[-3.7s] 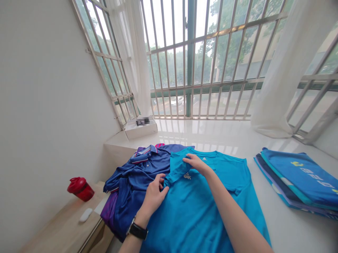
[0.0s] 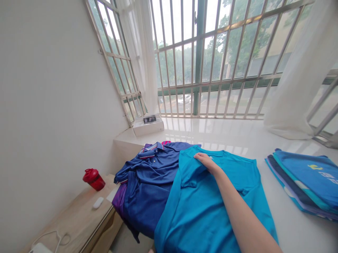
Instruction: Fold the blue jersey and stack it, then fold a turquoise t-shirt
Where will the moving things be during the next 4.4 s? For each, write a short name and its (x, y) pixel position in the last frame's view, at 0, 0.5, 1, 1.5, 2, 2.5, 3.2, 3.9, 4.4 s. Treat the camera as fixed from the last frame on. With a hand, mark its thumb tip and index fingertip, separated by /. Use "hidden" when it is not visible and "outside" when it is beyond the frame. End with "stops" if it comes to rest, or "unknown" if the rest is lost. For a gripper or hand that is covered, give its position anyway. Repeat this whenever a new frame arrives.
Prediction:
turquoise t-shirt: (211, 202) (211, 202) (211, 203) (211, 197) (212, 197) (210, 197) (210, 192) stops
right hand: (194, 156)/(196, 159) (194, 156)/(195, 159) (196, 160)/(198, 159) (199, 166)/(205, 165) (201, 159)/(207, 163) (202, 156)/(205, 157) (202, 164)/(209, 166) (201, 164)/(208, 167) (203, 173)/(210, 174)

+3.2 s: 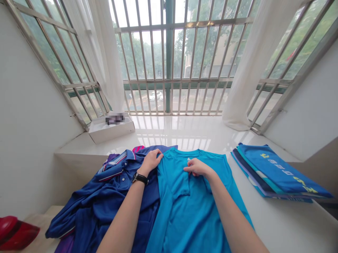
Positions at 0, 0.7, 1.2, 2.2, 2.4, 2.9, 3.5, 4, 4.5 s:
left hand: (162, 155)/(161, 156) (175, 160)/(173, 157) (171, 157)/(170, 158) (158, 159)/(154, 160) (158, 161)/(153, 166) (156, 152)/(157, 156) (164, 170)/(155, 170) (170, 181)/(166, 176) (176, 190)/(178, 189)
right hand: (182, 170)/(189, 171) (181, 171)/(188, 173) (184, 183)/(192, 182) (183, 169)/(188, 172) (178, 166)/(180, 169) (176, 167)/(178, 169) (183, 162)/(183, 162) (184, 160)/(184, 162) (185, 160)/(184, 161)

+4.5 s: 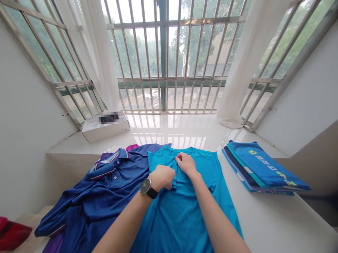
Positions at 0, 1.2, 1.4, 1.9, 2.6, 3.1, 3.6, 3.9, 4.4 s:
turquoise t-shirt: (185, 201) (183, 202) (184, 203) (184, 203) (184, 203) (183, 229) (182, 225) (180, 213) (182, 212)
left hand: (167, 187)/(169, 186) (172, 167)/(169, 157) (176, 170)/(172, 156) unknown
right hand: (177, 158)/(177, 159) (179, 149)/(176, 148) (193, 160)/(191, 158) (189, 163)/(193, 154) (211, 204)/(209, 187) outside outside outside outside

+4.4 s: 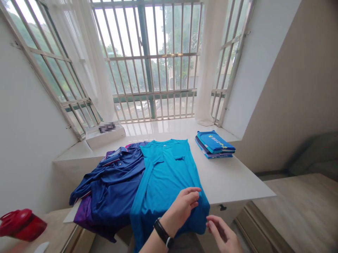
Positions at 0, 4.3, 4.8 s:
turquoise t-shirt: (169, 181) (175, 186) (175, 187)
right hand: (209, 223)/(205, 221) (152, 158)/(151, 158) (152, 155)/(151, 155)

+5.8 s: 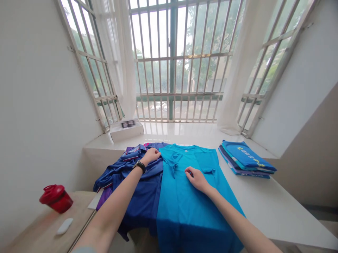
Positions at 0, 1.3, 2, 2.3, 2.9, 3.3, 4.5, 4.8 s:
right hand: (186, 173)/(185, 173) (186, 173)/(184, 176) (198, 165)/(196, 166) (205, 166)/(204, 161) (203, 170)/(204, 163) (205, 172)/(206, 163) (209, 189)/(210, 176) (210, 192)/(212, 179)

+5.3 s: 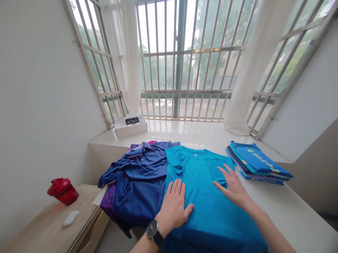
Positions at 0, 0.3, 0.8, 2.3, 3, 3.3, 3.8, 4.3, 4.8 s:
turquoise t-shirt: (203, 197) (203, 197) (198, 184) (198, 181) (198, 181) (198, 183) (199, 185) stops
left hand: (194, 205)/(186, 184) (194, 204)/(186, 183) (187, 164)/(190, 161) (184, 146)/(183, 147) (183, 143)/(182, 145) (182, 146)/(182, 147) (179, 149)/(178, 149) (175, 147)/(174, 149) (177, 147)/(174, 149)
right hand: (214, 180)/(216, 168) (186, 159)/(187, 160) (185, 160)/(184, 160) (185, 155)/(186, 155) (184, 155)/(186, 158) (188, 152)/(187, 154) (187, 159)/(186, 157) (186, 160)/(184, 160) (187, 161)/(185, 160)

